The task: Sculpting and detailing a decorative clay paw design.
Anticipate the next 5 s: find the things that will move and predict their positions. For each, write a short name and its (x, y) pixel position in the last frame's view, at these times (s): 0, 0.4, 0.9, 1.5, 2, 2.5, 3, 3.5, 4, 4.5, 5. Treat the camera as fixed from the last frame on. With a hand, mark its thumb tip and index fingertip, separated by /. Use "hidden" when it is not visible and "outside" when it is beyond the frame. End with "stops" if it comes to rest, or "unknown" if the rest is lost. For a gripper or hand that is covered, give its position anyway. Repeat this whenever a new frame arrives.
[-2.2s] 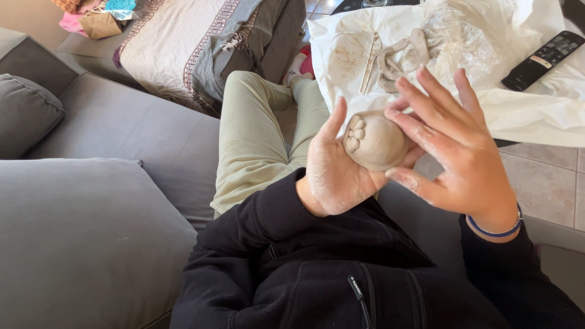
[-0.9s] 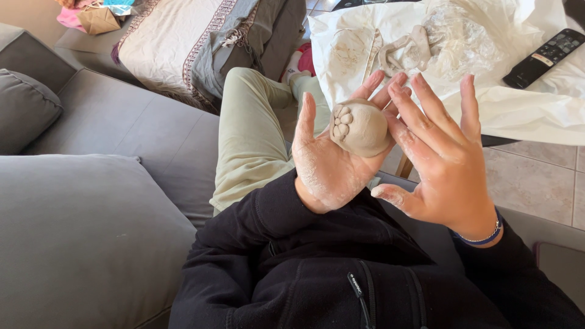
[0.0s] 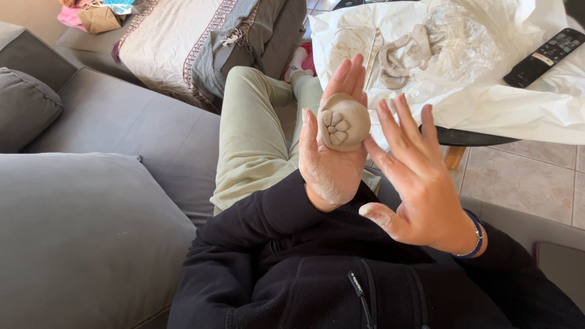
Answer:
small clay bowl with paw design: (345, 122) (343, 121) (357, 125) (361, 129) (377, 142) (383, 146) (383, 144) (390, 150) (387, 143) (381, 142) (389, 145)
left hand: (304, 110)/(346, 67) (299, 104)/(346, 63) (314, 101)/(371, 70) (314, 97)/(380, 71) (323, 89)/(420, 82) (370, 125)/(424, 82) (332, 101)/(402, 84) (338, 117)/(405, 86) (334, 107)/(401, 87) (332, 106)/(393, 88) (343, 116)/(393, 89)
right hand: (360, 209)/(365, 139) (393, 206)/(374, 145) (360, 192)/(350, 144) (369, 194)/(360, 158) (407, 210)/(398, 172) (430, 199)/(430, 151) (392, 177)/(394, 116) (372, 177)/(401, 131) (384, 175)/(391, 123) (392, 179)/(386, 113) (371, 172)/(396, 124)

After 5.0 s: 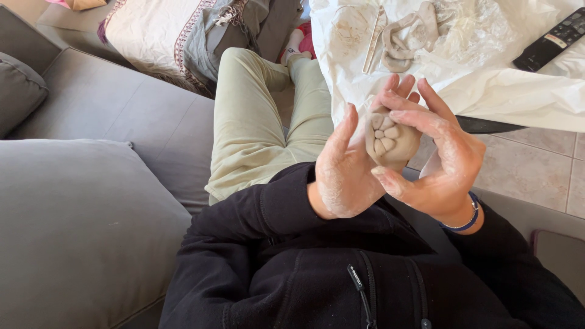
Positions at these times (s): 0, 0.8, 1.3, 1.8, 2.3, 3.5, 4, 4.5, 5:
small clay bowl with paw design: (392, 135) (389, 131) (393, 135) (360, 115) (369, 115) (408, 158) (436, 147) (444, 173) (441, 172)
left hand: (344, 105)/(396, 77) (336, 92)/(396, 73) (338, 83)/(419, 82) (302, 87)/(350, 55) (345, 88)/(375, 58) (393, 166)/(454, 134) (419, 150)/(441, 116) (425, 188)/(451, 151) (417, 182)/(438, 148)
right hand: (373, 164)/(400, 113) (388, 163)/(389, 107) (411, 168)/(406, 106) (388, 181)/(384, 169) (391, 180)/(377, 146) (432, 200)/(456, 148) (476, 181)/(481, 94) (526, 182)/(495, 119) (492, 212)/(461, 142)

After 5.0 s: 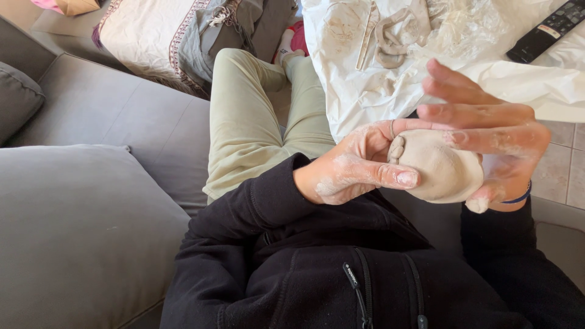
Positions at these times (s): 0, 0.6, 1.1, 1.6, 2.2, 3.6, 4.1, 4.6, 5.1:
small clay bowl with paw design: (436, 165) (432, 170) (433, 180) (429, 195) (428, 206) (430, 195) (424, 171) (413, 147) (408, 140)
left hand: (412, 176)/(432, 140) (407, 188)/(416, 161) (415, 209)/(440, 160) (421, 227)/(460, 150) (423, 235)/(460, 151) (422, 229)/(425, 91) (403, 185)/(412, 94) (386, 143)/(397, 78) (366, 121)/(400, 83)
right hand: (487, 205)/(454, 134) (487, 182)/(448, 158) (482, 181)/(456, 162) (465, 186)/(442, 179) (420, 187)/(389, 150) outside/(479, 199) outside/(479, 199) (525, 268)/(415, 205) (508, 201)/(471, 124)

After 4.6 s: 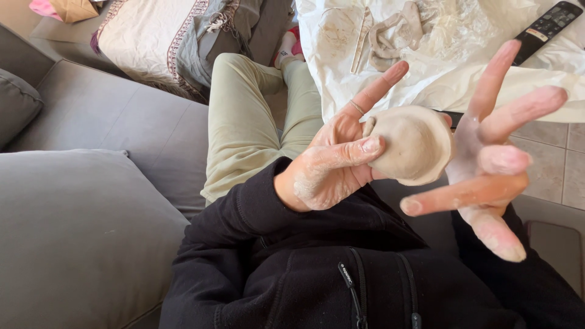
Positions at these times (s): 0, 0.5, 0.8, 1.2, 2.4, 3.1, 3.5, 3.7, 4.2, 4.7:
small clay bowl with paw design: (409, 144) (403, 138) (405, 140) (405, 153) (416, 162) (415, 160) (419, 164) (417, 154) (414, 137) (404, 130)
left hand: (380, 141)/(392, 77) (361, 119)/(395, 81) (361, 118)/(401, 78) (363, 127)/(405, 90) (389, 141)/(409, 94) (384, 135)/(415, 98) (389, 139)/(413, 101) (385, 130)/(413, 88) (377, 117)/(402, 91) (366, 108)/(405, 79)
right hand: (522, 265)/(413, 204) (504, 198)/(466, 121) (476, 207)/(452, 129) (446, 213)/(420, 171) (489, 247)/(434, 192) (491, 221)/(437, 166) (509, 209)/(448, 143) (484, 233)/(428, 177) (425, 205)/(403, 162) (436, 205)/(451, 151)

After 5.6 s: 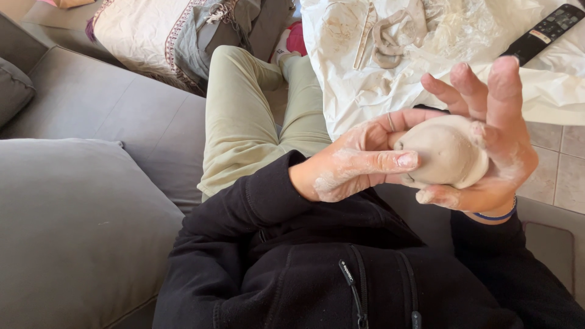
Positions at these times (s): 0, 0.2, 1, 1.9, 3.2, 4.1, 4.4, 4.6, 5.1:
small clay bowl with paw design: (441, 153) (433, 156) (413, 112) (396, 97) (392, 95) (414, 111) (414, 117) (416, 123) (409, 124)
left hand: (408, 155)/(434, 124) (408, 164)/(430, 133) (377, 103)/(402, 83) (379, 116)/(367, 70) (378, 111)/(367, 68) (412, 145)/(399, 86) (411, 151)/(402, 94) (415, 156)/(409, 100) (404, 148)/(399, 98)
right hand: (418, 193)/(479, 131) (417, 199)/(471, 128) (421, 184)/(398, 142) (434, 112)/(432, 97) (407, 129)/(409, 123) (457, 121)/(447, 110) (461, 115)/(442, 106) (468, 114)/(452, 108) (452, 115)/(443, 104)

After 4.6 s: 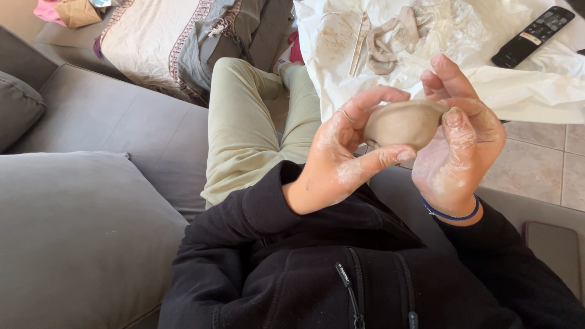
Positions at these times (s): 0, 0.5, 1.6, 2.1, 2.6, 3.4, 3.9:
small clay bowl with paw design: (404, 125) (398, 126) (395, 93) (412, 125) (409, 120) (379, 105) (384, 111)
left hand: (404, 157)/(396, 103) (394, 150)/(387, 102) (390, 129)/(389, 76) (387, 135)/(400, 111) (381, 132)/(398, 110) (382, 141)/(370, 92) (386, 143)/(372, 94)
right hand: (454, 115)/(439, 110) (439, 116)/(430, 106) (425, 99)/(423, 100) (493, 144)/(453, 81) (442, 198)/(398, 154) (415, 116)/(408, 106) (459, 117)/(414, 106)

